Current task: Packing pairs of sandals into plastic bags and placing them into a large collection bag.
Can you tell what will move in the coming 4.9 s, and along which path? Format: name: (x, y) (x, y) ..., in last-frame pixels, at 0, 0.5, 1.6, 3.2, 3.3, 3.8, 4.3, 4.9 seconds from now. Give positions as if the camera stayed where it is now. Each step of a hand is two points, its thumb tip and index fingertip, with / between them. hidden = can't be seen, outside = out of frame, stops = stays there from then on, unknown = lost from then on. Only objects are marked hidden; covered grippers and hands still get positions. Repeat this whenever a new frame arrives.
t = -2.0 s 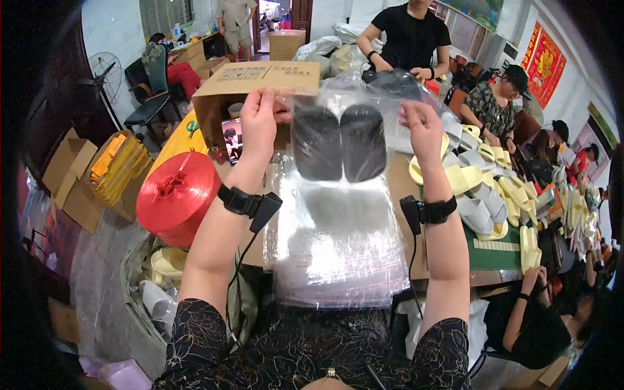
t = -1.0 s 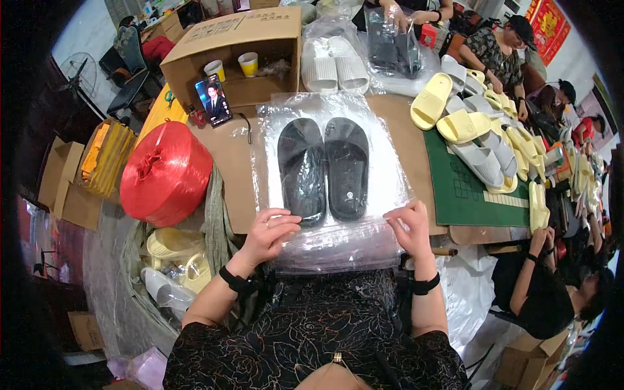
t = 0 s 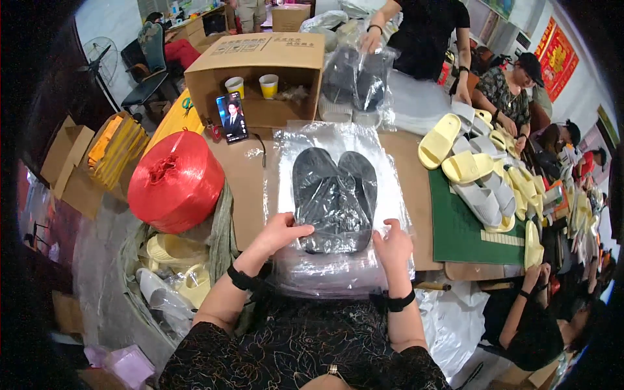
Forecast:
pair of black sandals in clear plastic bag: (334, 200) (352, 188) (156, 281) (141, 236) (144, 245) stops
left hand: (309, 227)/(304, 222) (309, 234)/(313, 214) (160, 296)/(160, 292) (150, 237)/(160, 235) (140, 253)/(158, 260) (120, 293)/(119, 296) (121, 256)/(96, 243) (322, 246)/(323, 224)
right hand: (376, 233)/(388, 223) (370, 236)/(374, 225) (333, 234)/(331, 228) (335, 236)/(335, 233) (333, 239)/(333, 237) (334, 236)/(333, 234) (330, 240)/(329, 233) (442, 202)/(459, 195)

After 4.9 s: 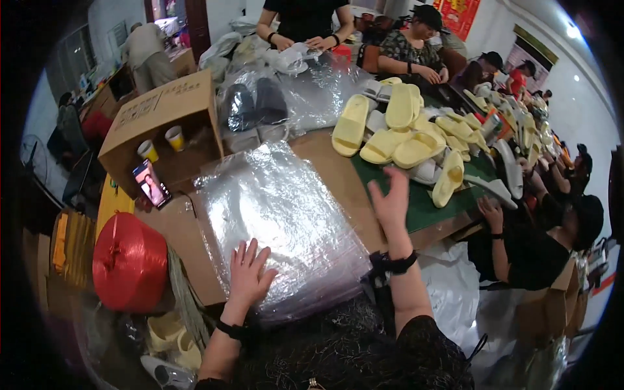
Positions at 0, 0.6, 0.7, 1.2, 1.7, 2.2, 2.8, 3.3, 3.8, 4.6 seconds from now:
yellow slide sandal: (449, 177) (429, 131) (425, 130) (266, 219) (286, 202) (321, 175) (321, 213) (349, 249) (318, 292) (263, 210)
yellow slide sandal: (418, 148) (448, 115) (446, 112) (320, 190) (320, 181) (351, 165) (351, 201) (376, 224) (344, 252) (303, 197)
left hand: (276, 272)/(268, 251) (277, 273)/(268, 252) (277, 270)/(269, 250) (280, 269)/(271, 248) (280, 270)/(272, 248) (280, 278)/(272, 249) (275, 275)/(267, 247) (281, 274)/(273, 244) (283, 255)/(284, 246) (293, 266)/(301, 254)
right hand: (373, 184)/(387, 170) (416, 158)/(425, 153) (414, 165)/(421, 156) (299, 238)/(300, 224) (300, 203)/(325, 185) (337, 171)/(348, 175) (336, 209)/(347, 215) (369, 248)/(374, 240) (346, 284)/(343, 268) (292, 214)/(291, 212)

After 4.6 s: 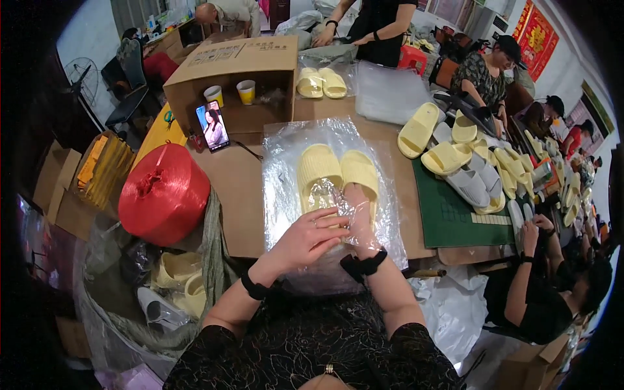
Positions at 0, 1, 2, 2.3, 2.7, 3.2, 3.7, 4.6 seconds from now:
yellow slide sandal: (320, 180) (314, 182) (310, 194) (311, 202) (314, 202) (312, 188) (130, 256) (152, 295)
yellow slide sandal: (360, 180) (350, 191) (348, 201) (350, 206) (363, 202) (366, 169) (128, 286) (134, 298)
clear plastic bag: (331, 195) (331, 196) (329, 194) (330, 199) (337, 199) (329, 182) (129, 263) (145, 292)
left hand: (336, 240)/(348, 232) (284, 258)/(293, 254) (288, 217)/(278, 207) (300, 232)/(293, 226) (309, 230)/(307, 221) (319, 241)/(317, 219) (148, 290)/(150, 279) (177, 286)/(176, 295)
right hand: (345, 193)/(344, 192) (393, 260)/(379, 249) (370, 226)/(386, 213) (376, 228)/(380, 217) (373, 234)/(378, 214) (348, 238)/(377, 205) (340, 220)/(339, 204) (337, 234)/(338, 222)

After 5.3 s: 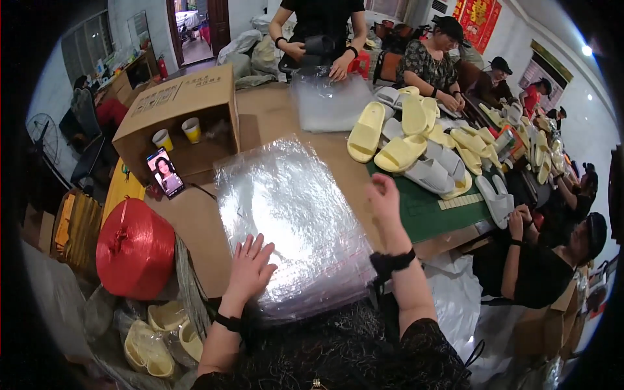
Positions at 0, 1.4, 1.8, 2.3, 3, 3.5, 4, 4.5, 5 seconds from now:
yellow slide sandal: (366, 131) (354, 169) (298, 228) (298, 229) (343, 202) (382, 249) (380, 255) (345, 277) (308, 264)
yellow slide sandal: (400, 153) (366, 114) (325, 197) (322, 202) (374, 189) (408, 231) (409, 237) (379, 247) (338, 235)
left hand: (274, 267)/(272, 246) (277, 266)/(273, 247) (278, 264)/(274, 245) (279, 265)/(274, 245) (281, 277)/(273, 244) (299, 268)/(292, 244) (288, 244)/(289, 237) (291, 237)/(293, 232) (309, 256)/(318, 245)
right hand: (367, 187)/(375, 178) (366, 151)/(370, 139) (319, 206)/(328, 185) (313, 222)/(322, 210) (358, 195)/(371, 202) (400, 246)/(406, 256) (399, 257)/(406, 265) (365, 276)/(374, 270) (323, 256)/(333, 254)

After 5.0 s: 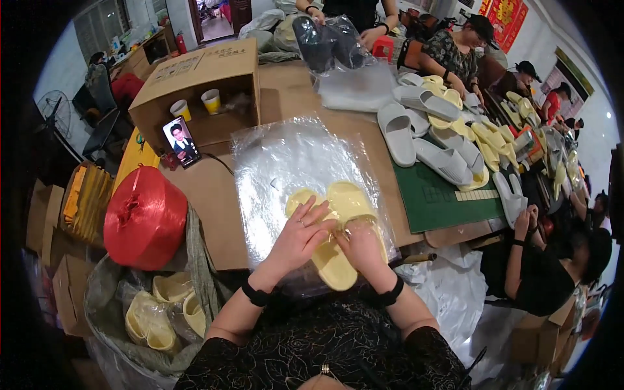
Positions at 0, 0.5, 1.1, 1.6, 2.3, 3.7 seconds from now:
yellow slide sandal: (322, 242) (288, 176) (289, 187) (289, 187) (292, 191) (302, 181)
yellow slide sandal: (354, 214) (329, 172) (328, 187) (328, 187) (331, 192) (337, 185)
clear plastic bag: (310, 195) (306, 191) (308, 201) (310, 198) (310, 188) (319, 179)
left hand: (323, 233)/(333, 223) (301, 230)/(310, 215) (265, 260)/(280, 252) (263, 262)/(262, 261) (263, 231)/(256, 236) (299, 210)/(277, 195)
right hand: (336, 234)/(347, 234) (313, 185)/(317, 173) (389, 236)/(381, 222) (379, 234)/(376, 233) (365, 220)/(374, 207) (341, 220)/(356, 206)

